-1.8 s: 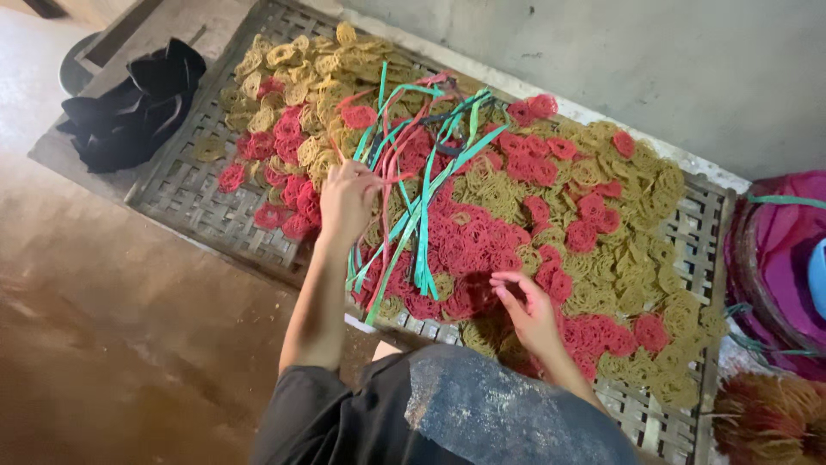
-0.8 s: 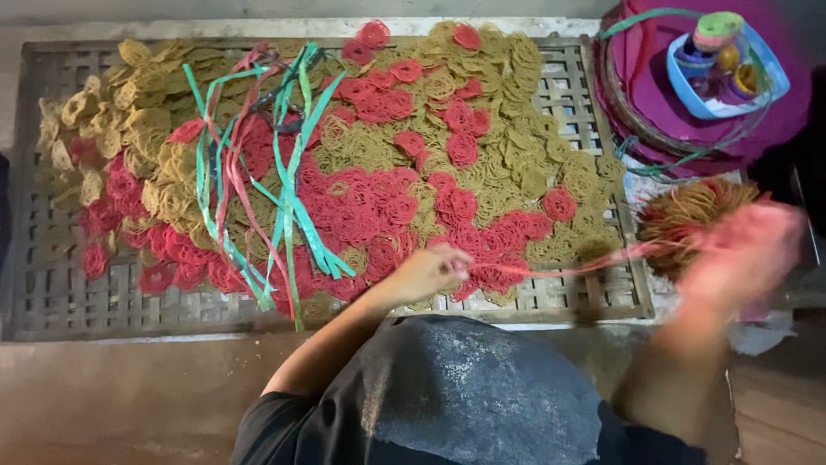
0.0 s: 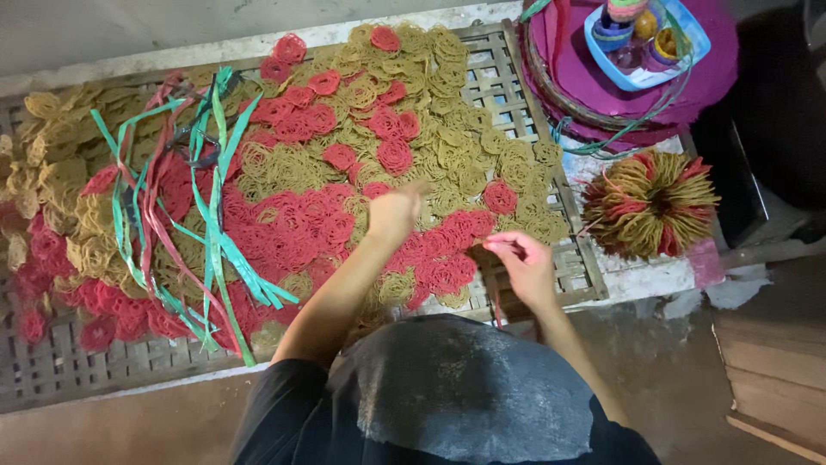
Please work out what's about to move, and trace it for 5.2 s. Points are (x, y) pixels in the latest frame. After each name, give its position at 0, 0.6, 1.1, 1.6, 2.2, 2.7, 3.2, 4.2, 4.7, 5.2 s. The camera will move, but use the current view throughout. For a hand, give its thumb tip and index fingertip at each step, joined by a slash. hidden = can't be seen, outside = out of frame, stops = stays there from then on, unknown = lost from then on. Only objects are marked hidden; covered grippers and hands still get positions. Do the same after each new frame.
pink plastic string: (496, 297) (559, 278) (556, 287) (561, 291) (517, 298) (512, 287) stops
yellow noodle cracker: (416, 199) (437, 218) (450, 230) (465, 243) (504, 256) hidden hidden hidden hidden hidden
yellow noodle cracker: hidden hidden hidden hidden hidden (487, 180) (479, 197) (507, 250) hidden hidden
left hand: (421, 191)/(424, 177) (420, 215)/(429, 202) (432, 224)/(442, 213) (449, 232)/(458, 224) (493, 249)/(498, 244) (502, 198)/(501, 178) (477, 197)/(476, 183) (500, 236)/(509, 227) (475, 201)/(490, 190) (452, 174)/(455, 162)
right hand: (493, 244)/(490, 238) (460, 221)/(463, 215) (473, 240)/(474, 232) (490, 252)/(488, 239) (516, 258)/(512, 244) (521, 225)/(512, 226) (504, 233)/(499, 226) (524, 252)/(522, 246) (527, 228)/(520, 222) (506, 221)/(501, 212)

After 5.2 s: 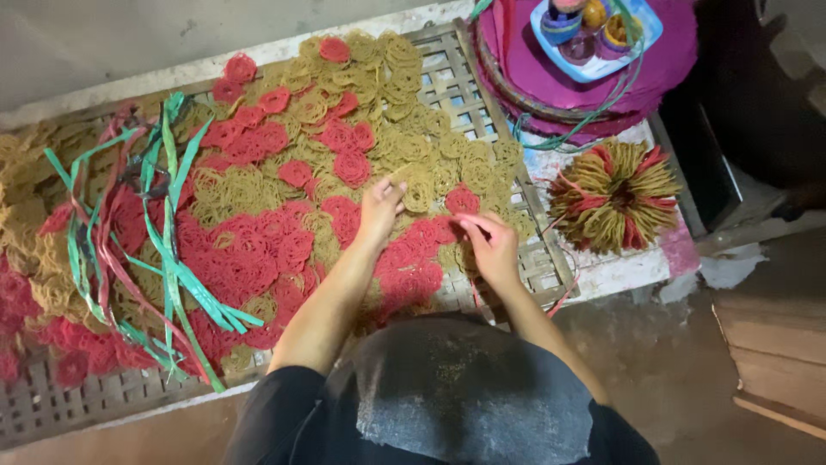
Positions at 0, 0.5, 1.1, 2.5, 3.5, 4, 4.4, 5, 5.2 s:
yellow noodle cracker: (414, 189) (424, 216) (447, 225) hidden hidden hidden hidden hidden hidden
yellow noodle cracker: hidden hidden hidden hidden (440, 232) (481, 246) hidden hidden hidden
left hand: (407, 180)/(411, 167) (424, 210)/(428, 193) (440, 226)/(449, 215) (466, 227)/(466, 221) (433, 233)/(450, 212) (466, 247)/(485, 215) (391, 199)/(409, 160) (435, 212)/(443, 192) (445, 223)/(458, 208)
right hand: (464, 224)/(459, 215) (441, 220)/(441, 215) (454, 226)/(456, 210) (487, 240)/(477, 229) (451, 241)/(449, 242) (492, 238)/(490, 220) (475, 238)/(465, 230) (448, 225)/(444, 228) (453, 224)/(451, 225)

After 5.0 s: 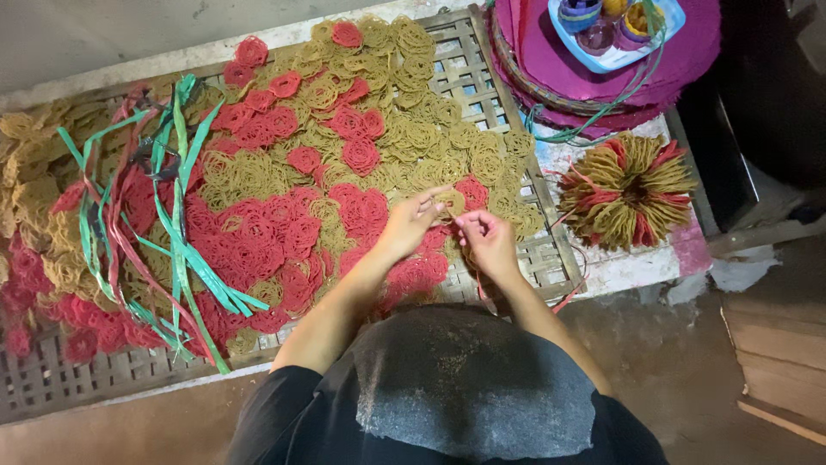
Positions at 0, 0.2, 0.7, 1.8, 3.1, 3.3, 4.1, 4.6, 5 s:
yellow noodle cracker: (448, 203) (462, 209) (479, 247) hidden hidden hidden hidden hidden hidden
yellow noodle cracker: hidden hidden hidden (463, 200) (484, 248) hidden hidden hidden hidden
left hand: (444, 203)/(453, 183) (453, 214)/(467, 200) (477, 204)/(497, 187) (457, 202)/(474, 184) (488, 214)/(503, 201) (438, 176)/(437, 150) (412, 200)/(414, 178) (412, 196)/(416, 172) (430, 193)/(429, 184)
right hand: (456, 217)/(452, 219) (462, 216)/(459, 217) (495, 223)/(487, 222) (475, 219)/(468, 220) (501, 226)/(492, 223) (498, 224)/(488, 223) (470, 221)/(465, 230) stops

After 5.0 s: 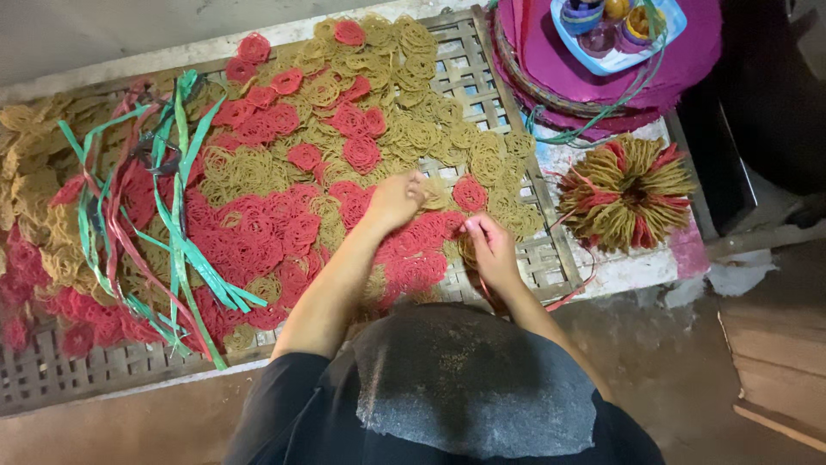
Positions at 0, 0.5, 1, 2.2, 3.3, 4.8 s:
yellow noodle cracker: (435, 194) (448, 198) (462, 212) hidden hidden hidden
yellow noodle cracker: hidden hidden hidden (415, 188) (438, 193) hidden
left hand: (431, 192)/(430, 184) (438, 202)/(444, 189) (446, 214)/(462, 203) (418, 184)/(419, 174) (431, 196)/(436, 178) (433, 207)/(444, 185)
right hand: (470, 223)/(465, 232) (463, 224)/(459, 234) (464, 217)/(459, 229) (461, 224)/(460, 221) (453, 212)/(454, 212) (460, 212)/(467, 212)

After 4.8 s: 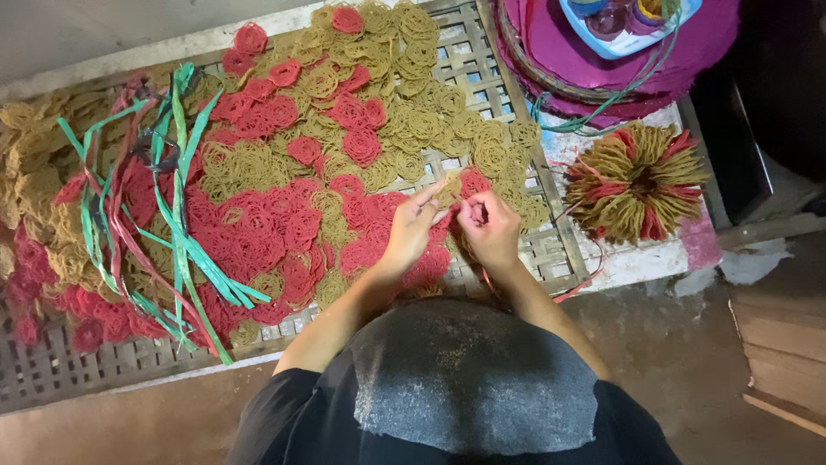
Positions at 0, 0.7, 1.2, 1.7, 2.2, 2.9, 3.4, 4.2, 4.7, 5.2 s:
yellow noodle cracker: (448, 189) (459, 196) (479, 229) hidden hidden hidden hidden hidden hidden hidden
red noodle cracker: (474, 181) (474, 181) (474, 181) (474, 188) (454, 191) (472, 195) (492, 206) (502, 218) hidden hidden
red noodle cracker: hidden hidden hidden hidden hidden hidden hidden hidden (429, 210) (448, 188)
left hand: (437, 199)/(448, 176) (438, 195)/(460, 186) (469, 197)/(490, 186) (482, 193)/(469, 161) (445, 182)/(461, 170) (464, 204)/(483, 188) (476, 210)/(489, 193) (501, 200)/(521, 178) (438, 211)/(436, 190) (437, 187)/(439, 178)
right hand: (465, 204)/(472, 204) (462, 206)/(470, 202) (503, 226)/(492, 213) (506, 202)/(499, 199) (481, 206)/(484, 205) (474, 208)/(481, 205) (481, 207)/(491, 200) (506, 207)/(500, 192) (496, 201)/(480, 204) (458, 210)/(454, 228)

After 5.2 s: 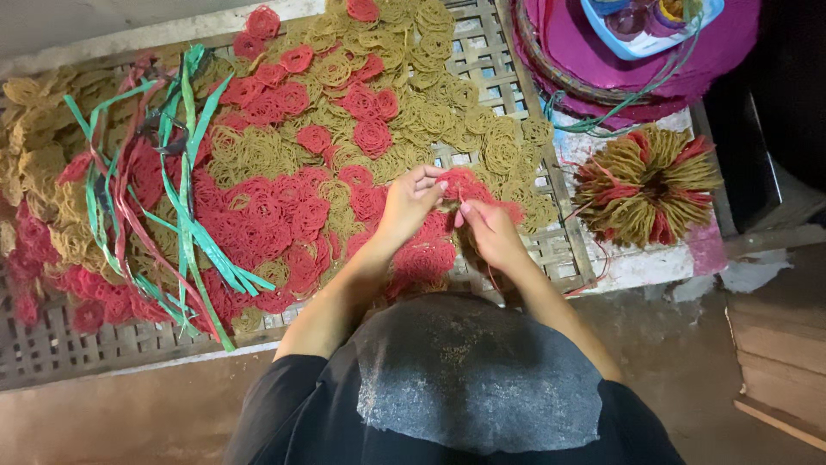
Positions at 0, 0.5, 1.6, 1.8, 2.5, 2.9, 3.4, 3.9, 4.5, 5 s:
red noodle cracker: (457, 185) (473, 195) (468, 202) (461, 208) (462, 207) (455, 210) (460, 208) (460, 214) hidden hidden
yellow noodle cracker: hidden hidden hidden hidden (436, 167) (442, 175) (457, 187) (465, 204) hidden hidden
left hand: (446, 184)/(449, 174) (462, 195)/(474, 185) (438, 192)/(448, 186) (443, 185)/(440, 172) (442, 165)/(448, 150) (442, 181)/(453, 151) (440, 183)/(466, 169) (456, 178)/(481, 150) (413, 165)/(420, 157) (424, 182)/(433, 162)
right hand: (466, 207)/(461, 225) (488, 197)/(486, 197) (590, 408)/(552, 394) (474, 195)/(461, 167) (473, 191)/(472, 187) (459, 192)/(458, 191) (481, 193)/(478, 184) (475, 185)/(468, 182) (453, 195)/(453, 197) (446, 188)/(454, 192)

